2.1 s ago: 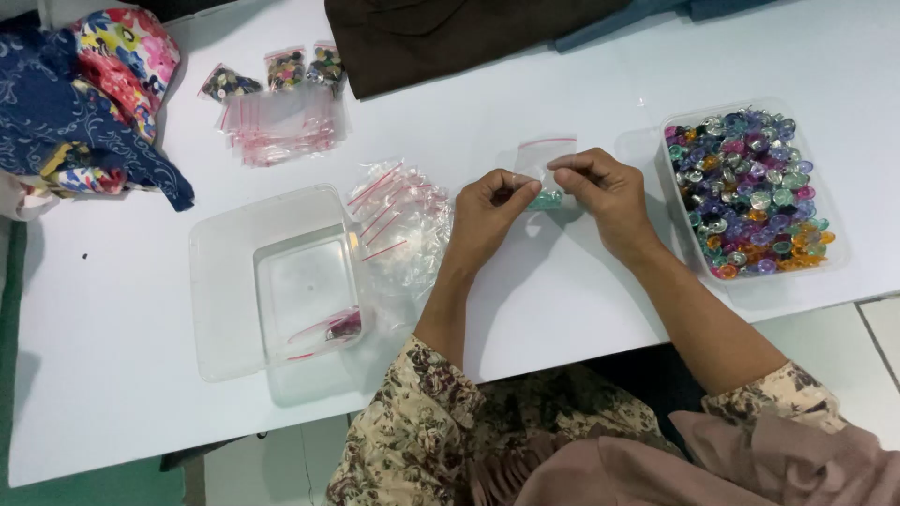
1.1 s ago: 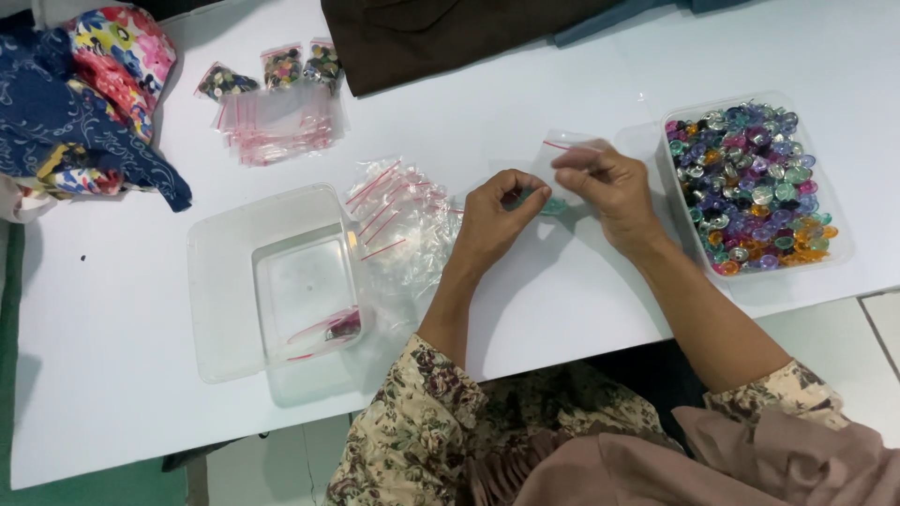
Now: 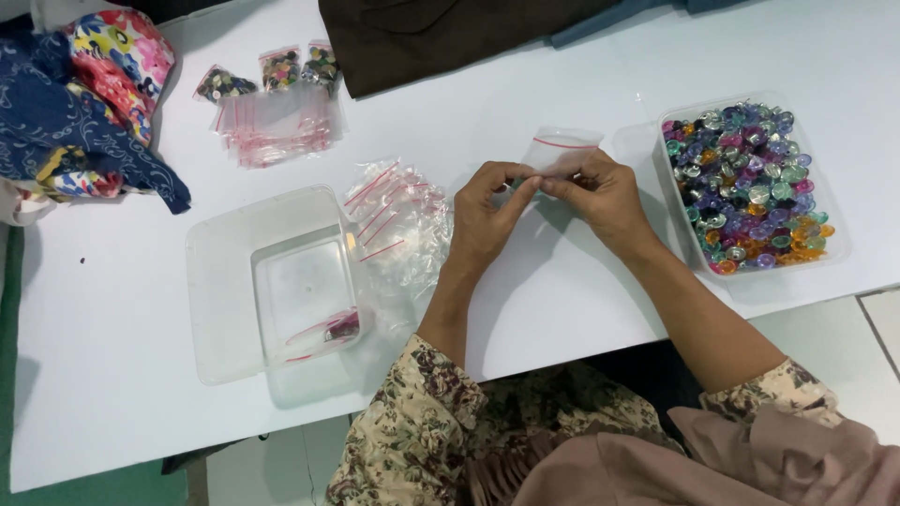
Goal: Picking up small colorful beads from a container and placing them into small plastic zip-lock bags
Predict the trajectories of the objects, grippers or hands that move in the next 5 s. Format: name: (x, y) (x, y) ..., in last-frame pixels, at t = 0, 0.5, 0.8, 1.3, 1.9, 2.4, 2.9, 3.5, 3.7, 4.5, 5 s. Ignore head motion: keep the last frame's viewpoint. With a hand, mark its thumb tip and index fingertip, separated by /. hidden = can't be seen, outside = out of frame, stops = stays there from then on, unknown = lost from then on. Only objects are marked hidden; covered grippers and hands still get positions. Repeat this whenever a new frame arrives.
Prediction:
right hand: (537, 184)/(544, 172) (543, 179)/(548, 168) (536, 181)/(540, 167) (549, 173)/(551, 168) (542, 188)/(545, 179) (561, 163)/(556, 174) (556, 168)/(559, 162) (545, 187)/(548, 174) (570, 163)/(568, 158) (565, 172)/(568, 167) (570, 167)/(571, 165)

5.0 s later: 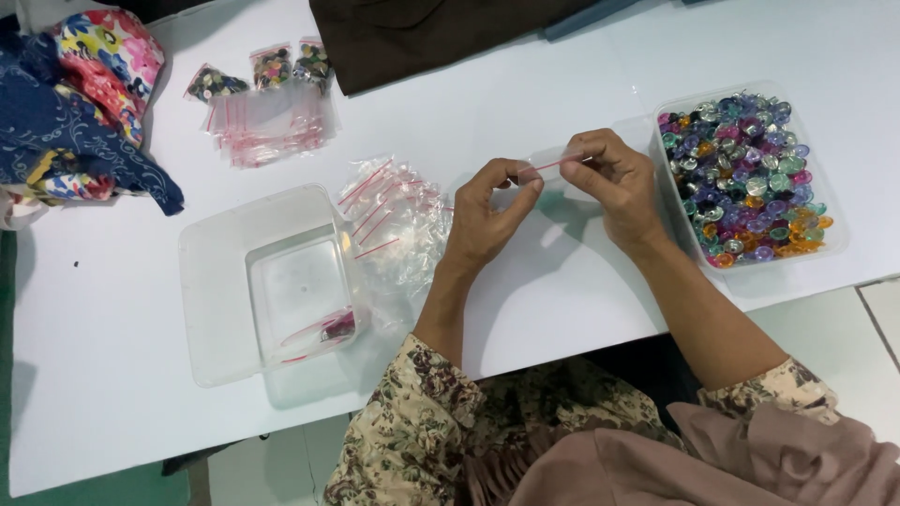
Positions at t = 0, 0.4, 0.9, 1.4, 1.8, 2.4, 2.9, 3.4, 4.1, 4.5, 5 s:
right hand: (563, 163)/(564, 161) (558, 168)/(560, 163) (549, 182)/(553, 170) (561, 172)/(561, 167) (556, 176)/(557, 168) (558, 178)/(560, 170) (560, 173)/(562, 167) (555, 184)/(556, 174) (558, 175)/(562, 169) (539, 191)/(545, 180) (549, 182)/(555, 168)

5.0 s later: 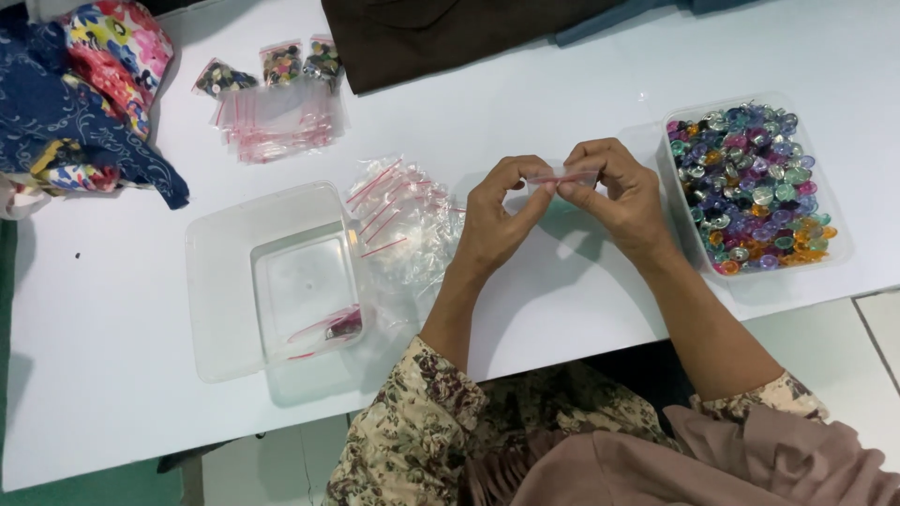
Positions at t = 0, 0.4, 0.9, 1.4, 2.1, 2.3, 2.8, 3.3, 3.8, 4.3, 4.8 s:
small zip-lock bag of teal beads: (560, 184) (556, 185) (562, 186) (555, 185) (542, 184) (544, 187) (505, 213) (308, 266) (334, 316) (335, 332) (336, 319)
left hand: (554, 185)/(552, 175) (550, 184)/(549, 177) (554, 187)/(552, 178) (545, 185)/(544, 176) (525, 180)/(523, 171) (533, 186)/(528, 176) (471, 241)/(471, 233) (264, 291)/(256, 277) (293, 353)/(298, 340) (277, 363)/(308, 348) (287, 335)/(308, 318)
right hand: (558, 187)/(563, 174) (540, 202)/(544, 180) (530, 199)/(535, 190) (531, 197)/(531, 185) (526, 213)/(536, 217) (523, 218)/(536, 218) (517, 221)/(512, 213) (283, 286)/(278, 276) (314, 335)/(317, 325) (319, 353)/(328, 338) (390, 316)/(386, 309)

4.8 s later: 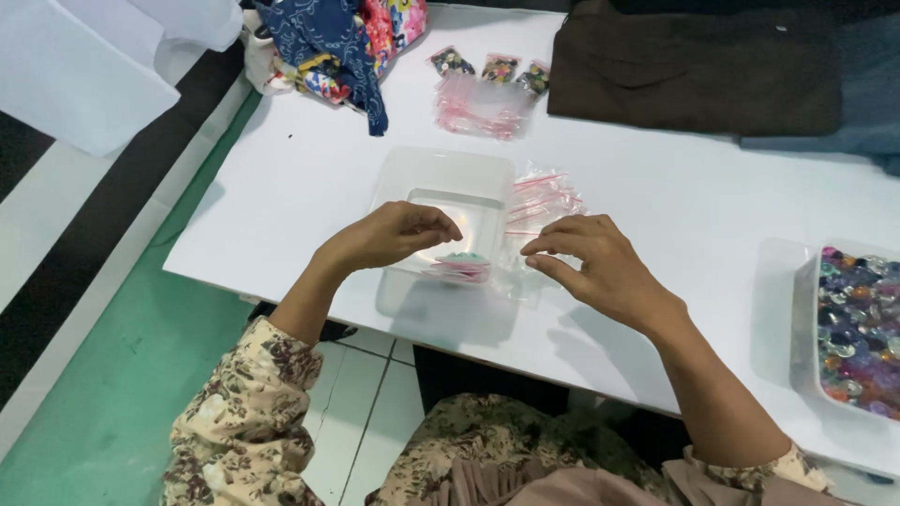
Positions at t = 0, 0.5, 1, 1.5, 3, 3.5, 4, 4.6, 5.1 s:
teal bead: hidden hidden hidden hidden hidden hidden hidden outside (708, 249)
left hand: (442, 236)/(457, 235) (741, 300)/(768, 304) (892, 339)/outside (862, 304)/(880, 303) (860, 257)/(862, 255) (849, 259)/(857, 252) (832, 252)/(840, 252) (862, 263)/(861, 247) (666, 251)/(663, 238)
right hand: (532, 258)/(526, 254) (709, 321)/(701, 313) outside outside (895, 299)/(893, 277) (885, 293)/(890, 281) outside outside (719, 247)/(724, 243)

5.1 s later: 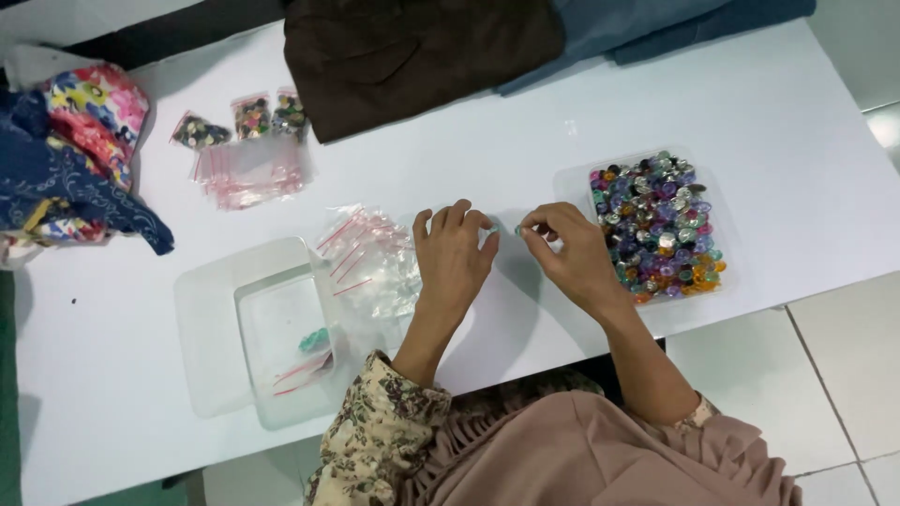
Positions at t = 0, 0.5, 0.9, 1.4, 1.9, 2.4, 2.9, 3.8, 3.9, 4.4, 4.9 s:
teal bead: (519, 229) (501, 231) stops
teal bead: hidden hidden hidden hidden (485, 237) (497, 259) stops
teal bead: hidden hidden hidden hidden (538, 241) (510, 255) stops
left hand: (493, 236)/(485, 227) (495, 247)/(488, 228) (584, 198)/(585, 189) (594, 192)/(594, 185) (485, 242)/(479, 234) (502, 263)/(487, 260) (497, 270)/(486, 259) (655, 271)/(657, 259) (650, 266)/(656, 251) (656, 241)/(660, 235) (671, 247)/(673, 236)
right hand: (522, 231)/(523, 227) (513, 232)/(509, 221) (632, 196)/(631, 190) (629, 203)/(632, 192) (538, 250)/(536, 234) (510, 260)/(510, 248) (514, 265)/(515, 246) (721, 279)/(725, 263) (707, 265)/(716, 253) (678, 269)/(684, 261) (690, 270)/(694, 257)

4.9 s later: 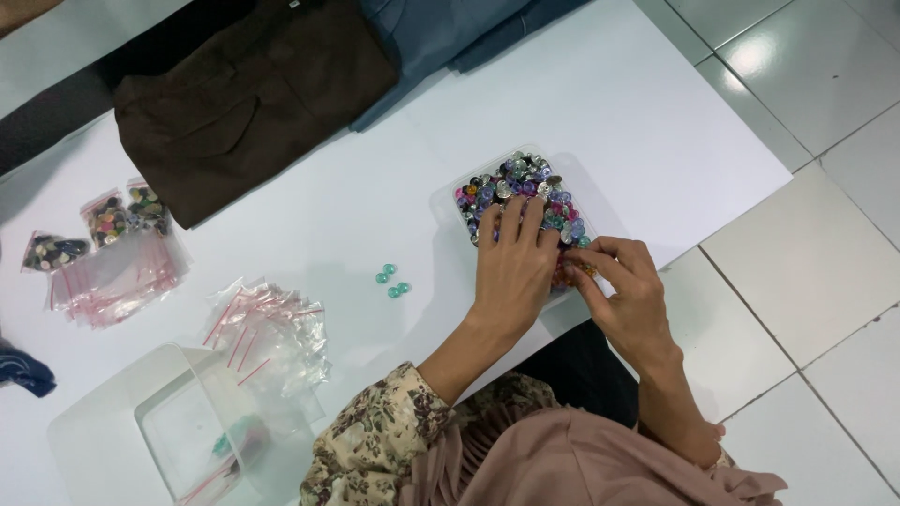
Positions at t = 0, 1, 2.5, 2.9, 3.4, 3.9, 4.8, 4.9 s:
teal bead: hidden hidden hidden hidden hidden (495, 245) (409, 354) (414, 352)
left hand: (552, 245)/(546, 236) (412, 325)/(394, 325) (475, 278)/(486, 270) (480, 269)/(485, 264) (494, 268)/(489, 264) (499, 249)/(490, 236) (412, 357)/(405, 350) (418, 355)/(409, 348)
right hand: (572, 265)/(570, 252) (424, 320)/(412, 313) (512, 284)/(510, 273) (518, 244)/(520, 240) (512, 285)/(516, 269) (519, 247)/(525, 238) (438, 344)/(437, 339) (437, 345)/(436, 341)

